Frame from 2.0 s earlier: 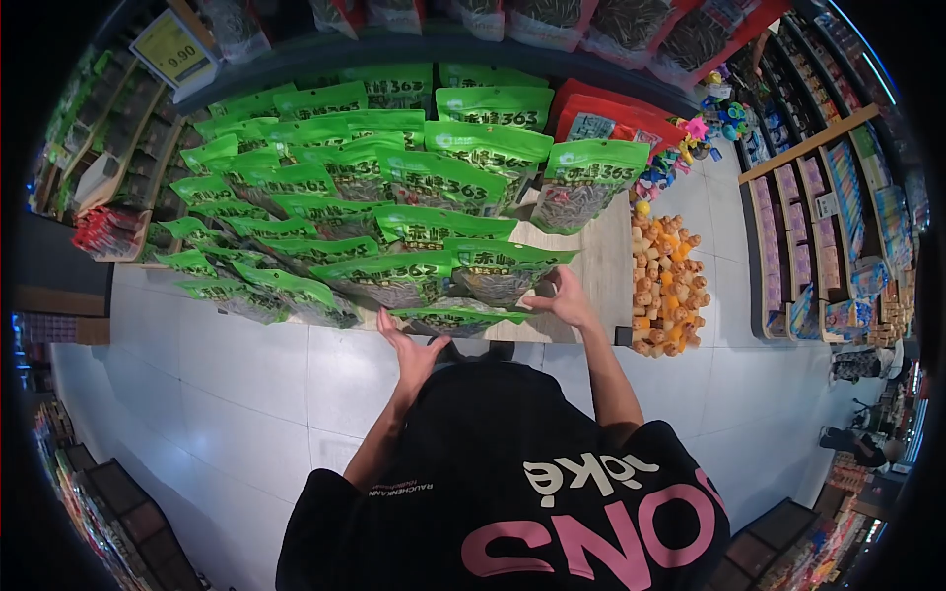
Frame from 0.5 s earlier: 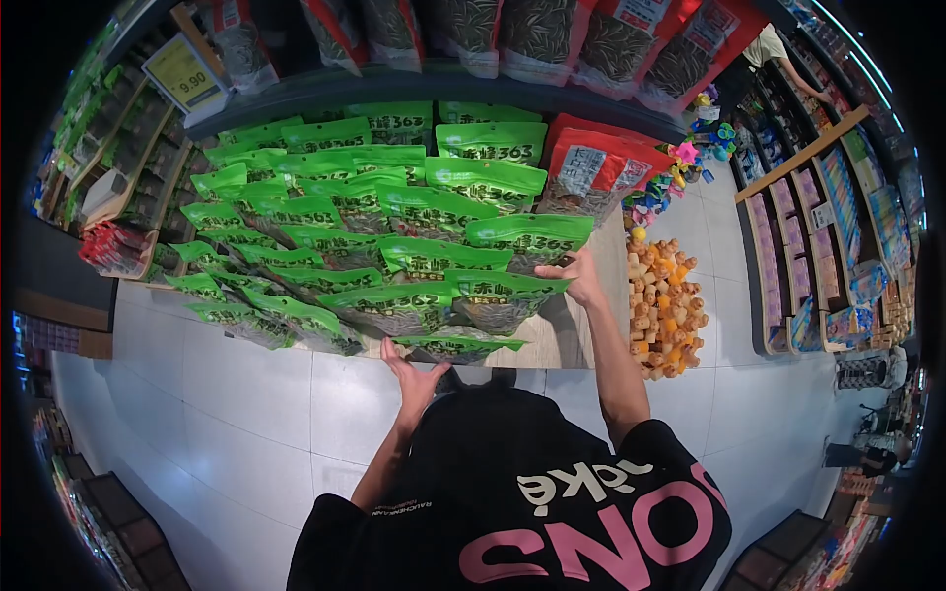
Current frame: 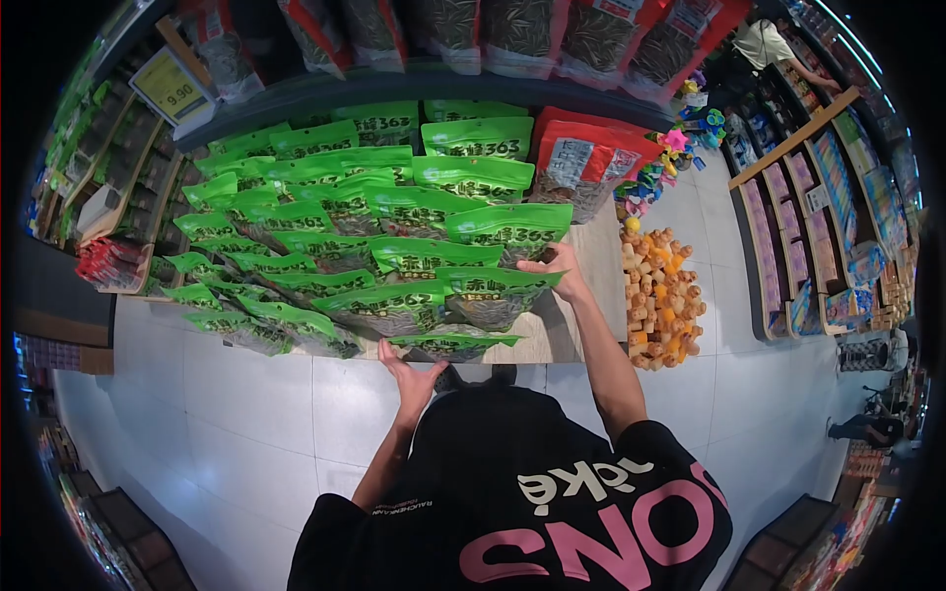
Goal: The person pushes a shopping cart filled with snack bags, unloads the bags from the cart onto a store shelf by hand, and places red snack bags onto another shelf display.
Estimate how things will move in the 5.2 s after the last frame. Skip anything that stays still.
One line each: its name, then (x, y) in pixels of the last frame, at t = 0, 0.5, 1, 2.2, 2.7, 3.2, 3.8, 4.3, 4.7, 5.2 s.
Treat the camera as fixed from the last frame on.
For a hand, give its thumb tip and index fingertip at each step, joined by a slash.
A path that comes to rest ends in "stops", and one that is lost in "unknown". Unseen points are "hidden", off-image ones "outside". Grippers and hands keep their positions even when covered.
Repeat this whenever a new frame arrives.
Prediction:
red sunflower seed bag: (585, 170) (585, 170) (580, 167) (668, 354) (644, 312) (595, 305) (591, 316) (609, 320) (555, 376) (430, 526)
red sunflower seed bag: hidden hidden hidden (578, 150) (578, 150) (580, 152) (630, 197) (736, 265) (649, 313) (495, 429)
left hand: (445, 363)/(383, 339) (443, 363)/(384, 340) (443, 363)/(384, 339) (595, 394)/(602, 364) (595, 364)/(591, 331) (598, 366)/(572, 342) (600, 377)/(571, 350) (605, 387)/(580, 353) (577, 426)/(551, 388) (458, 547)/(448, 516)
right hand: (519, 267)/(521, 249) (587, 228)/(603, 208) (607, 186)/(630, 162) (673, 383)/(680, 363) (697, 276)/(687, 263) (605, 173)/(607, 145) (639, 212)/(642, 193) (751, 294)/(738, 271) (693, 325)/(676, 301) (553, 414)/(525, 398)

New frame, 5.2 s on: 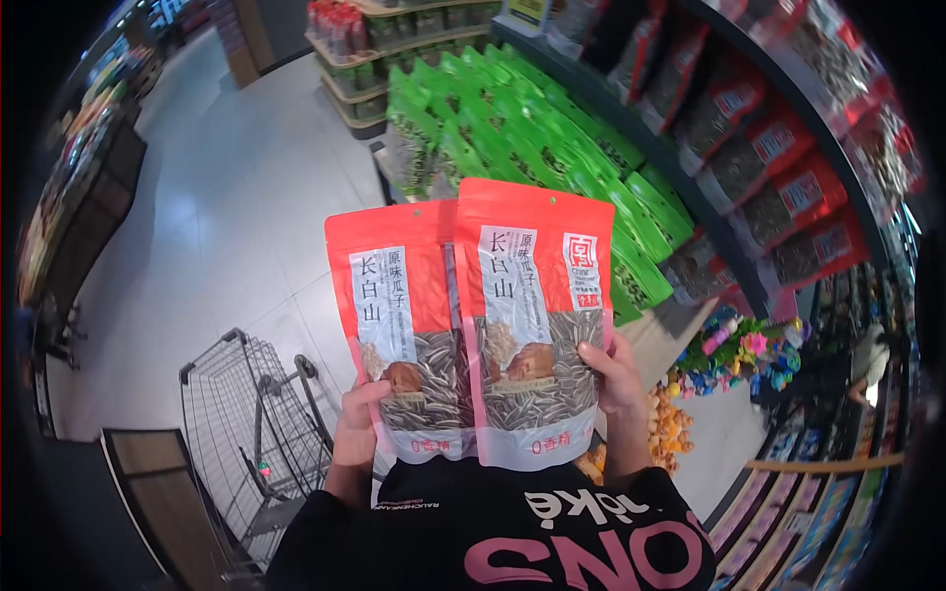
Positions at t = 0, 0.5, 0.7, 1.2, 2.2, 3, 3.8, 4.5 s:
red sunflower seed bag: (402, 332) (279, 380) (266, 371) (239, 274) (253, 112) (262, 66) (269, 40) (275, 30)
red sunflower seed bag: (534, 322) (349, 317) (330, 313) (297, 221) (295, 82) (295, 47) (298, 23) (303, 17)
left hand: (378, 387)/(403, 361) (273, 408)/(289, 396) (266, 403)/(279, 377) (238, 295)/(253, 283) (244, 124)/(259, 121) (257, 71)/(267, 71) (264, 42)/(272, 44) (266, 34)/(271, 35)
right hand: (583, 346)/(571, 327) (382, 324)/(376, 308) (365, 327)/(359, 305) (325, 222)/(322, 214) (307, 78)/(309, 79) (306, 41)/(307, 43) (302, 21)/(305, 23) (306, 15)/(309, 17)

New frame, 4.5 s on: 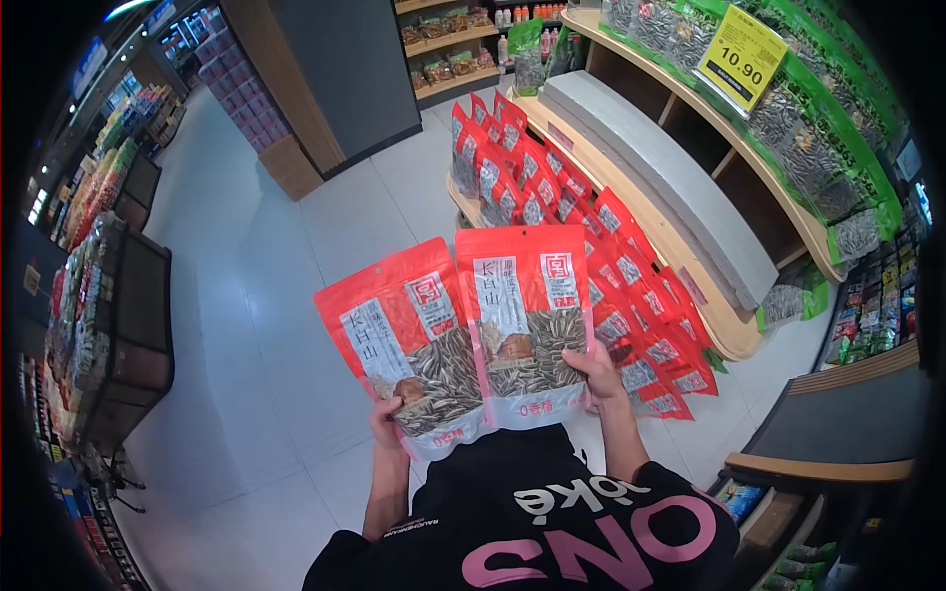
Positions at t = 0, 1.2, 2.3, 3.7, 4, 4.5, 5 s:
red sunflower seed bag: (406, 349) (389, 128) (411, 110) (407, 90) (420, 82) (438, 85) (479, 72)
red sunflower seed bag: (528, 325) (548, 140) (542, 119) (586, 34) stops
left hand: (392, 397)/(409, 388) (351, 154)/(370, 146) (377, 127)/(396, 126) (376, 109)/(396, 107) (385, 101)/(407, 99) (398, 101)/(420, 104) (432, 103)/(458, 112)
right hand: (564, 354)/(556, 333) (544, 188)/(561, 187) (526, 165)/(542, 170) (583, 63)/(593, 63) (581, 62)/(591, 64) (582, 100)/(605, 100) (472, 85)/(500, 77)

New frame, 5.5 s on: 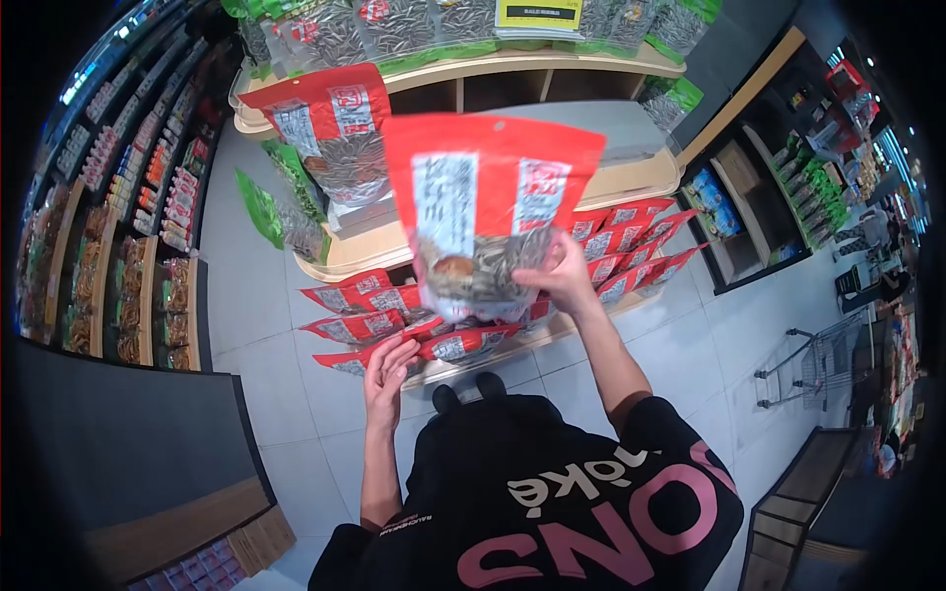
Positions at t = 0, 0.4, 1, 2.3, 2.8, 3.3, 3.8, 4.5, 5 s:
red sunflower seed bag: (485, 219) (515, 79) (443, 91) (433, 111) stops
red sunflower seed bag: (362, 359) (362, 359) (362, 359) (362, 359) (362, 359) (377, 363) (365, 383) (549, 293) (601, 321)
left hand: (404, 366)/(400, 337) (381, 383)/(378, 361) (366, 399)/(363, 380) (372, 401)/(369, 384) (351, 378)/(340, 364) (348, 365)/(349, 362) (318, 393)/(315, 396) (435, 375)/(418, 351) (458, 363)/(449, 347)
right hand: (516, 274)/(526, 233) (517, 136)/(539, 114) (451, 136)/(467, 114) (467, 131)/(495, 108) (457, 298)/(457, 292) (433, 347)/(429, 338) (406, 404)/(387, 360) (579, 322)/(575, 290) (618, 354)/(614, 325)

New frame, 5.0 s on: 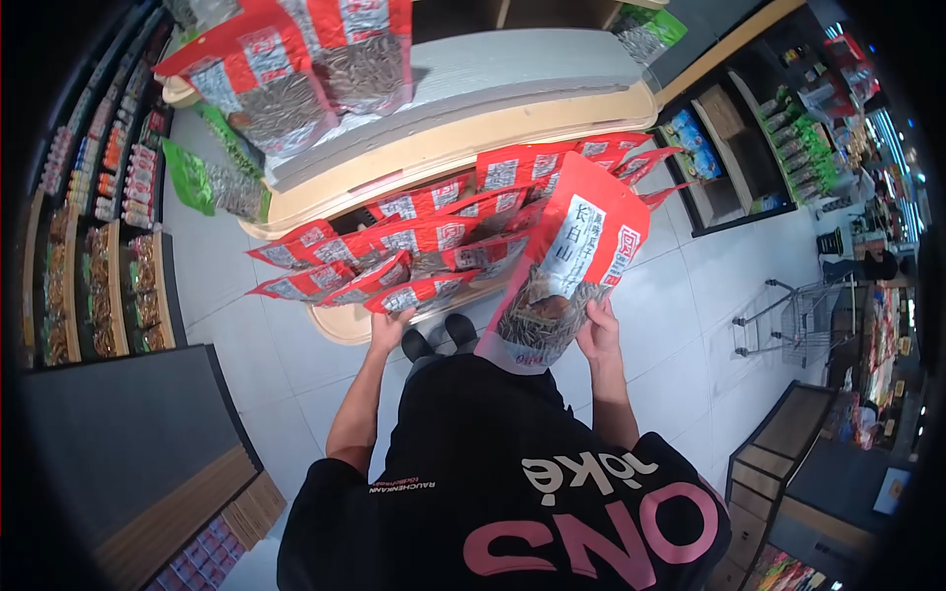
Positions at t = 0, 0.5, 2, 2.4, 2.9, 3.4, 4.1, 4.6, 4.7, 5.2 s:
red sunflower seed bag: (565, 266) (575, 276) (713, 439) (759, 412) (786, 381) (811, 365) (828, 315) (831, 293) (833, 289) (841, 279)
red sunflower seed bag: (420, 294) (366, 344) (704, 395) (757, 363) (786, 335) (813, 331) (822, 282) (827, 262) (829, 260) (841, 253)
left hand: (414, 313)/(404, 297) (366, 359)/(351, 336) (686, 390)/(681, 382) (746, 358)/(742, 357) (777, 333)/(772, 332) (805, 331)/(799, 327) (815, 282)/(811, 281) (820, 264)/(817, 263) (823, 262)/(820, 260) (835, 257)/(831, 253)
right hand: (585, 302)/(581, 269) (593, 307)/(589, 278) (706, 456)/(705, 445) (751, 428)/(749, 421) (779, 397)/(777, 391) (804, 379)/(802, 373) (824, 329)/(822, 325) (828, 305)/(825, 302) (830, 300)/(828, 297) (839, 288)/(836, 286)

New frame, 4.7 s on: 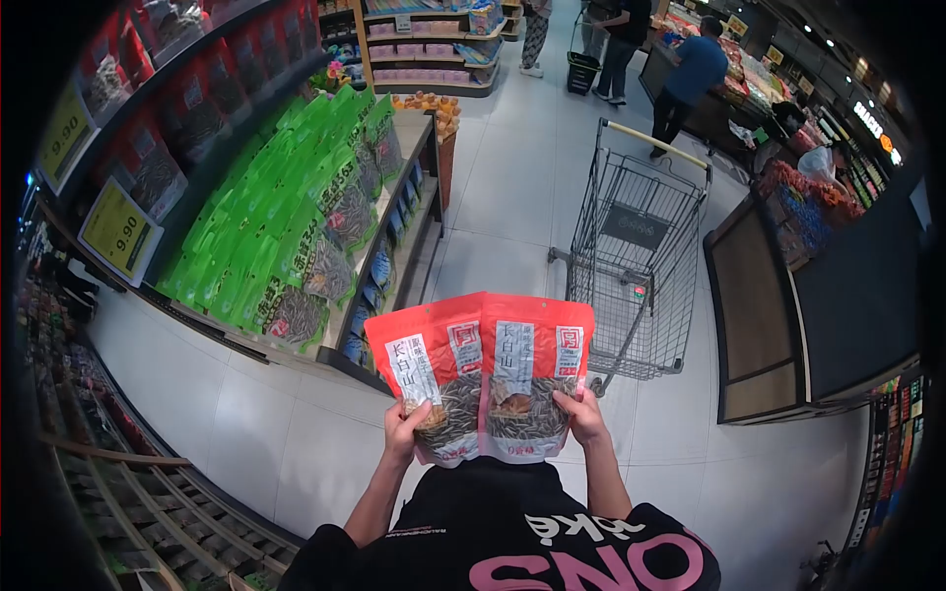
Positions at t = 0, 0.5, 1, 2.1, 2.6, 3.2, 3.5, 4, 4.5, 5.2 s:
red sunflower seed bag: (535, 377) (564, 260) (558, 178) (514, 92) (485, 85) (427, 54) (395, 65) (343, 94) (326, 102) (318, 113)
red sunflower seed bag: (433, 380) (479, 257) (492, 172) (470, 98) (445, 93) (408, 93) (406, 93) (402, 91) stops
left hand: (426, 405)/(428, 395) (481, 276)/(474, 271) (489, 180)/(486, 182) (480, 103)/(474, 107) (453, 95)/(448, 100) (418, 94)/(409, 101) (419, 92)/(410, 100) (419, 87)/(412, 96) (414, 88)/(405, 96) (411, 90)/(403, 98)
right hand: (556, 395)/(552, 382) (586, 269)/(580, 263) (573, 184)/(571, 184) (527, 90)/(523, 94) (498, 83)/(495, 87) (440, 51)/(436, 54) (405, 60)/(400, 63) (354, 89)/(349, 93) (336, 97)/(332, 100) (325, 109)/(320, 110)

